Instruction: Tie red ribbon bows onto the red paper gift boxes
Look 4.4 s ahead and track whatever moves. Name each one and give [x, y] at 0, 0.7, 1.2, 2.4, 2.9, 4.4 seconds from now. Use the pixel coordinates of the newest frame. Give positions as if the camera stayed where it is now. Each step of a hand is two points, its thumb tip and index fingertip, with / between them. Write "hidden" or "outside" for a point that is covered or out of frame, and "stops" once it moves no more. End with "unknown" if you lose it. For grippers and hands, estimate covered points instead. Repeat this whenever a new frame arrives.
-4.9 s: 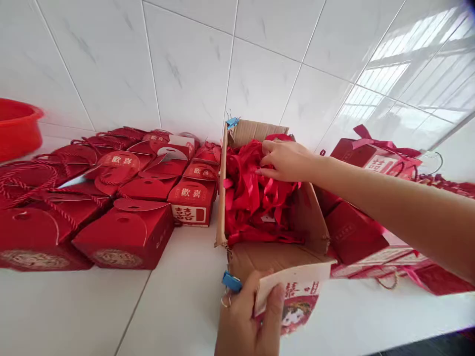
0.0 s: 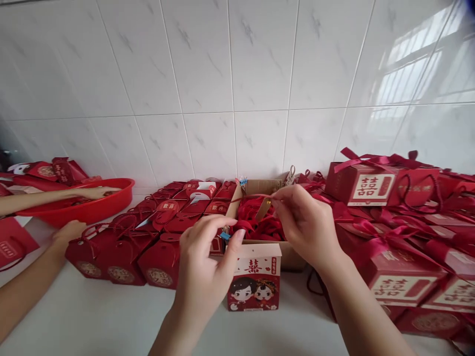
gift box with cartoon couple print: [254, 280] [240, 273] stops
gold handle strap: [263, 209] [210, 232] [231, 252] [229, 270] [232, 307] [213, 298]
left hand: [237, 231]/[236, 225] [228, 252]/[229, 248] [227, 257]/[227, 254] [229, 291]/[231, 293] [232, 305]/[229, 309] [228, 277]/[216, 280]
right hand: [280, 203]/[276, 204] [242, 250]/[235, 249] [276, 204]/[278, 202] [238, 283]/[232, 287] [238, 302]/[235, 306] [227, 280]/[231, 271]

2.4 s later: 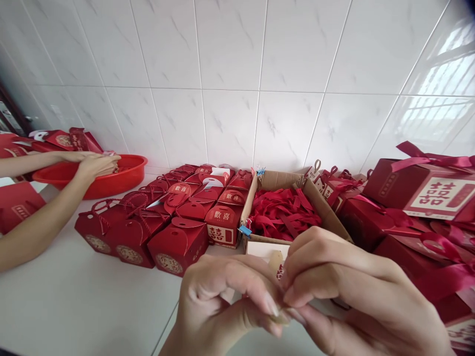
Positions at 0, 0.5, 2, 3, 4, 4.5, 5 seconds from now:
gift box with cartoon couple print: [266, 259] [266, 259] [266, 259] [285, 281] [285, 289] [283, 297] [274, 299]
gold handle strap: [278, 287] [285, 347] [254, 324] [383, 260] [329, 273] [312, 278] [306, 284]
left hand: [279, 318]/[289, 329] [284, 341]/[281, 347] [272, 294]/[254, 295] [270, 249]/[278, 245] [272, 257]/[275, 255] [269, 258]/[269, 252] [271, 263]/[275, 253]
right hand: [291, 309]/[291, 320] [293, 338]/[292, 347] [274, 301]/[279, 289] [404, 220]/[404, 218] unknown

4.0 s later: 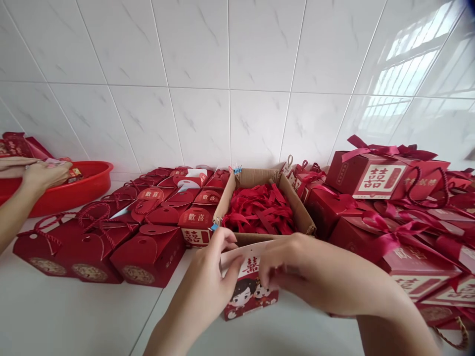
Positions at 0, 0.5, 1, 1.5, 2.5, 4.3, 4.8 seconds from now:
gift box with cartoon couple print: [251, 282] [241, 290] [233, 293] [234, 290] [254, 249] [191, 298] [203, 284]
gold handle strap: [278, 261] [267, 267] [262, 274] [265, 281] [289, 297] outside outside
left hand: [240, 254]/[244, 251] [232, 255]/[233, 249] [233, 260]/[236, 250] [231, 257]/[234, 251] [264, 270]/[261, 262] unknown

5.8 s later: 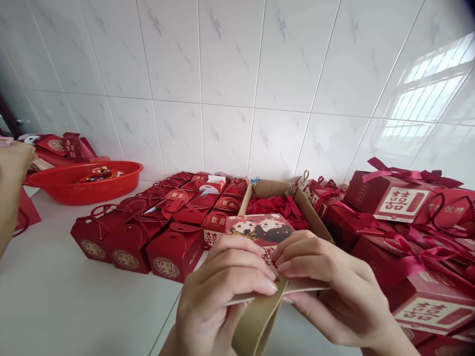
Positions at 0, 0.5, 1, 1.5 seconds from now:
gold handle strap: [258, 318] [264, 326] [266, 332] [264, 339]
left hand: [263, 290]/[278, 296] [266, 303]/[278, 305] [278, 324]/[280, 320] [262, 317]/[273, 324]
right hand: [285, 296]/[281, 281] [297, 294]/[283, 300] [293, 297]/[285, 308] [287, 311]/[266, 298]

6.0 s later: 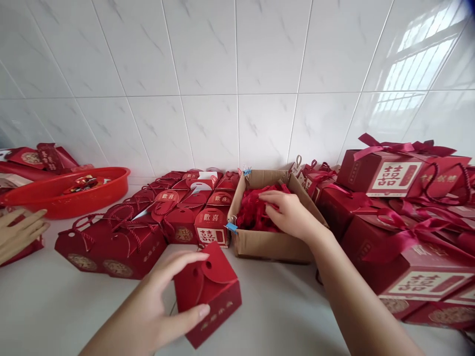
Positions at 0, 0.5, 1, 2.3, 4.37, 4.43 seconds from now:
small red gift box with rounded flaps: [208, 294] [262, 306] [259, 309] stops
red satin ribbon: hidden hidden [417, 270] [294, 272] [309, 282] [304, 306]
left hand: [201, 299]/[205, 258] [248, 348]/[264, 282] [235, 280]/[240, 240] [243, 249]/[253, 245] [275, 284]/[270, 289] [284, 291]/[285, 297]

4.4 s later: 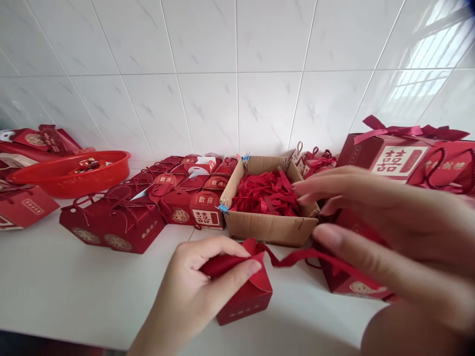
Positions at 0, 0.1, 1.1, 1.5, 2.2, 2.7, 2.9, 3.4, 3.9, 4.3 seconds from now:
small red gift box with rounded flaps: [243, 285] [243, 285] [243, 285] [243, 285] [246, 282] [243, 281] [243, 278] [249, 275] [250, 269] [250, 271]
red satin ribbon: [286, 259] [279, 280] [282, 275] [291, 279] [295, 281] [291, 282] [292, 281] [287, 216] [278, 266] [277, 268]
left hand: [253, 259]/[248, 263] [262, 266]/[262, 272] [235, 238]/[233, 248] [239, 245]/[238, 243] [244, 260]/[246, 250] [244, 251]/[245, 257] [236, 240]/[235, 250] [243, 282]/[227, 282] [219, 262]/[213, 293] [220, 259]/[212, 295]

